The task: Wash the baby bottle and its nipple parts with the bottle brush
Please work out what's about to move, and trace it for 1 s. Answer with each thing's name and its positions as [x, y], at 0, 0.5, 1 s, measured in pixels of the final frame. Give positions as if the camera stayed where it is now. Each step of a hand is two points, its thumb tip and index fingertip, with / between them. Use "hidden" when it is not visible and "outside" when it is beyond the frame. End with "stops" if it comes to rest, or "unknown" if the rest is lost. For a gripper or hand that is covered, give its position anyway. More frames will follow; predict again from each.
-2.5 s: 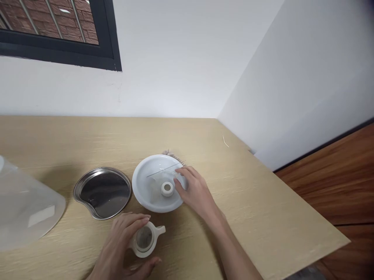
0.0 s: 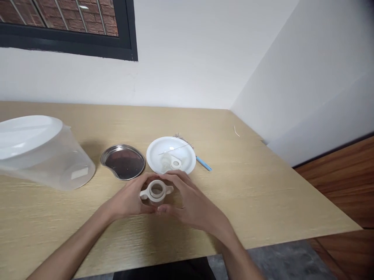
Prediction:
right hand: [160, 209]/[158, 178] [179, 202]/[182, 181] [227, 203]/[223, 214]

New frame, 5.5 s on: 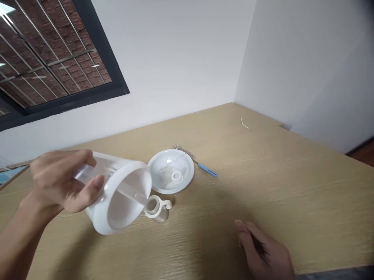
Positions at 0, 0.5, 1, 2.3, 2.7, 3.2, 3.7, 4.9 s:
clear plastic pitcher with white lid: [114, 191] hidden hidden [144, 146] [147, 164] [138, 152] [152, 162] [135, 153]
right hand: [237, 225]/[245, 248] [235, 223]/[242, 246] [234, 225]/[242, 245] [238, 222]/[236, 230] [235, 223]/[230, 228] [235, 225]/[231, 231] stops

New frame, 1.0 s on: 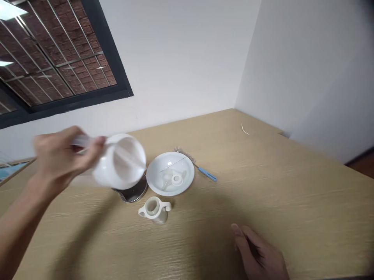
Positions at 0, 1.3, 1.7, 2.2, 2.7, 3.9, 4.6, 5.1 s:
clear plastic pitcher with white lid: hidden [147, 148] [149, 165] [140, 154] [154, 164] [137, 156] [149, 156] [155, 161]
right hand: [232, 230]/[240, 251] [237, 227]/[234, 235] [233, 228]/[229, 233] [233, 230]/[230, 236] [232, 229]/[230, 236] [233, 229]/[229, 237] [234, 230]/[245, 255] [232, 229]/[243, 253]

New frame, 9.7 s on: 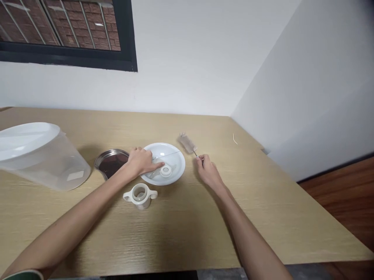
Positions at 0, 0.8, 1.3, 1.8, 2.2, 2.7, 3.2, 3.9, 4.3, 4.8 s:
bottle brush with blue handle: [194, 152] [199, 144] [184, 154] [170, 166] [175, 163] [175, 161] [175, 162] [170, 165] [174, 164] [177, 164]
clear plastic bottle cap: [156, 164] [141, 156] [131, 162] [129, 162] [130, 161] [127, 162] [125, 162] [131, 160] stops
left hand: [167, 162]/[148, 164] [144, 165]/[138, 151] [134, 172]/[126, 151] [132, 173]/[121, 151] [131, 172]/[123, 151] [132, 172]/[121, 150] [132, 170]/[121, 151] [132, 170]/[128, 154] stops
right hand: [194, 157]/[196, 159] [200, 157]/[208, 153] [195, 165]/[194, 161] [183, 174]/[179, 168] [187, 173]/[184, 167] [188, 172]/[185, 166] [187, 172]/[185, 166] [185, 174]/[182, 168] [188, 173]/[185, 167] [189, 173]/[185, 167]

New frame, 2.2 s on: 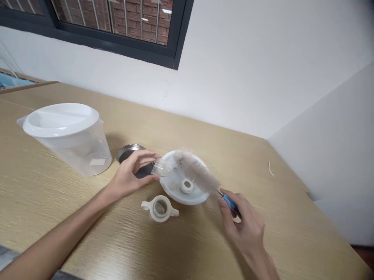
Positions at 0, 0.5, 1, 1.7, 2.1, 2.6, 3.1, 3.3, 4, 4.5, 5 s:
left hand: [158, 179]/[154, 154] [158, 179]/[152, 152] [159, 178]/[152, 152] [159, 178]/[159, 158] [160, 176]/[160, 156] [160, 175]/[159, 157] [156, 167]/[160, 165] [154, 163]/[158, 170] [152, 160]/[160, 172] [158, 173]/[160, 157] [160, 179]/[157, 157]

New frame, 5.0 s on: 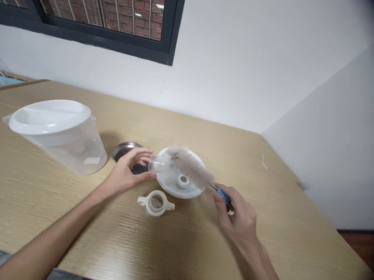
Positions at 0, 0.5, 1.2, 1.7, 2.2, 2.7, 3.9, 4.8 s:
bottle brush with blue handle: [205, 180] [198, 177] [198, 180] [197, 180] [196, 180] [200, 177] [201, 178] [196, 181]
clear plastic bottle cap: [156, 164] [153, 165] [153, 161] [148, 161] [149, 161] [150, 161] [154, 164] [150, 165]
left hand: [156, 175]/[152, 153] [155, 176]/[150, 152] [151, 168]/[147, 148] [145, 155]/[147, 149] [152, 170]/[154, 152] [145, 155]/[152, 164] [154, 175]/[151, 155] [155, 176]/[151, 155]
right hand: [216, 195]/[213, 187] [210, 193]/[208, 185] [211, 196]/[207, 188] [209, 195]/[206, 187] [208, 196]/[206, 188] [211, 193]/[209, 186] [212, 193]/[209, 185] [210, 196]/[207, 187]

